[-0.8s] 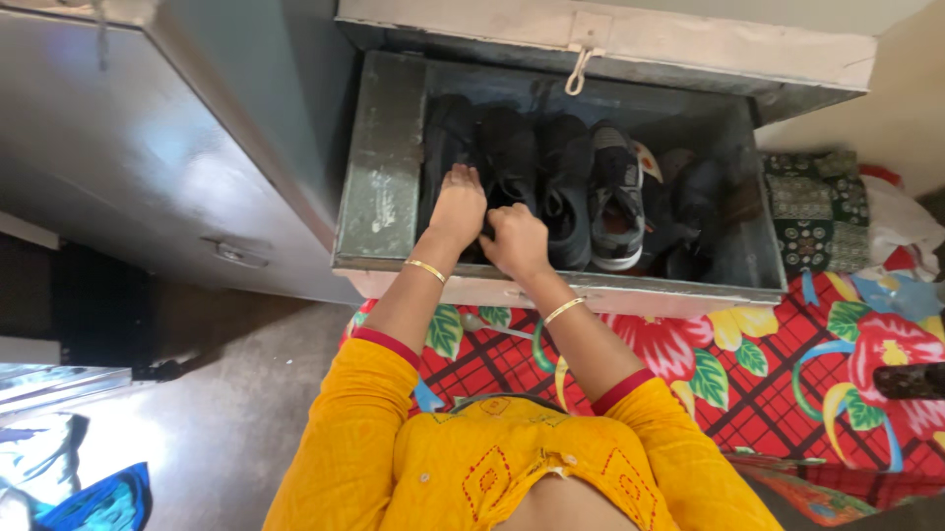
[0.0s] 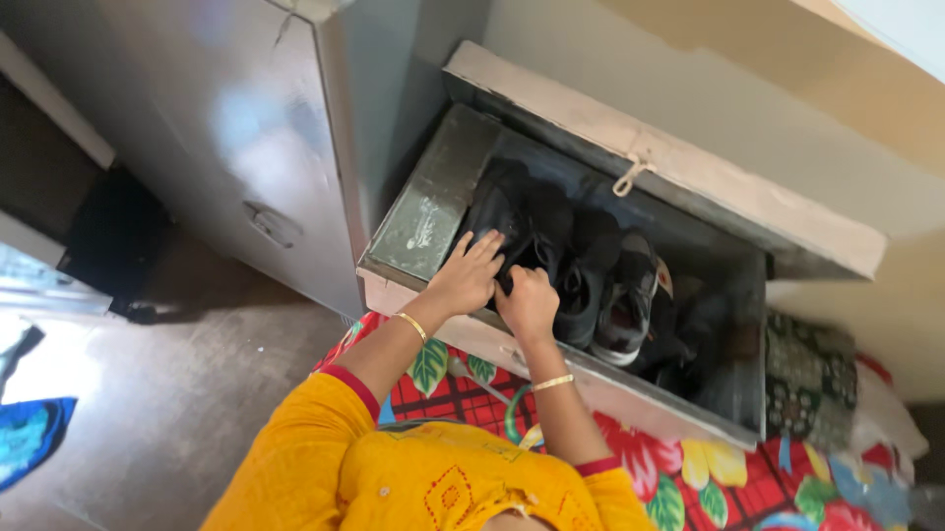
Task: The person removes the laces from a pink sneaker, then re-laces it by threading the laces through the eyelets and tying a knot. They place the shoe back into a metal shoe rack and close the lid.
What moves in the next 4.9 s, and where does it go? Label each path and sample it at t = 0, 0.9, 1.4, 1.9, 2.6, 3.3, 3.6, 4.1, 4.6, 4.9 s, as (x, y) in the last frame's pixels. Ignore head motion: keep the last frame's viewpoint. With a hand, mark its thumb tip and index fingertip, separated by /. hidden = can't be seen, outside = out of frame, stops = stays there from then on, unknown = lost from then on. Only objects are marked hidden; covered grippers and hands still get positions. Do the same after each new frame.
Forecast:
black shoe: hidden hidden hidden outside (520, 220) (689, 360) (700, 356) (677, 336) (709, 369) (720, 344)
left hand: (487, 281)/(494, 259) (396, 278)/(423, 263) (359, 74)/(327, 2) (363, 84)/(347, 27) (331, 77)/outside (602, 412)/(622, 349) (596, 392)/(613, 355) (597, 310)/(623, 307) (572, 243)/(591, 191) (591, 172)/(633, 101)

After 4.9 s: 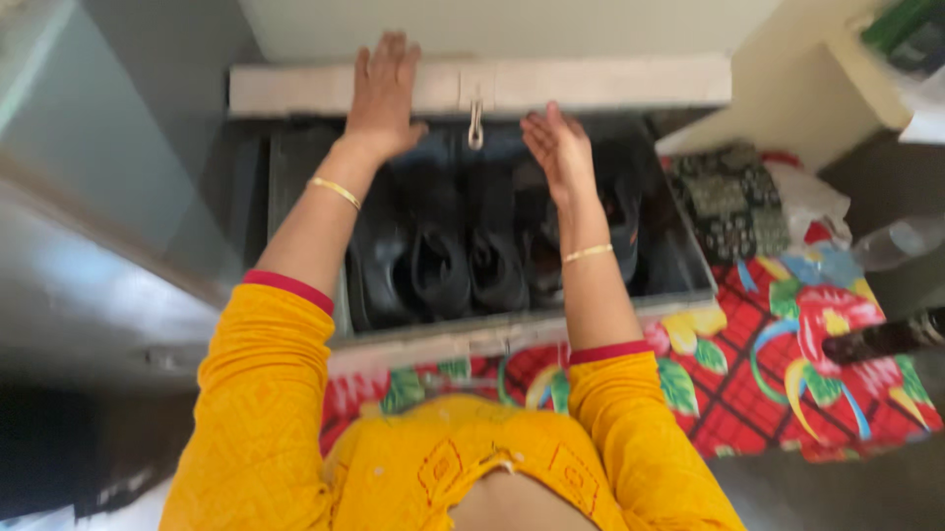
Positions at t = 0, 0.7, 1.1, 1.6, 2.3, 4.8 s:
white metal trunk lid: (480, 89) (469, 45) (453, 145) (446, 262) (442, 276) (440, 350)
left hand: (424, 134)/(413, 51) (403, 71)/(405, 22) (403, 204)/(405, 159) (444, 366)/(434, 302) (446, 359)/(448, 313) unknown
right hand: (555, 109)/(542, 111) (594, 46)/(587, 43) (553, 198)/(562, 169) (464, 367)/(463, 385) (475, 358)/(472, 381) unknown

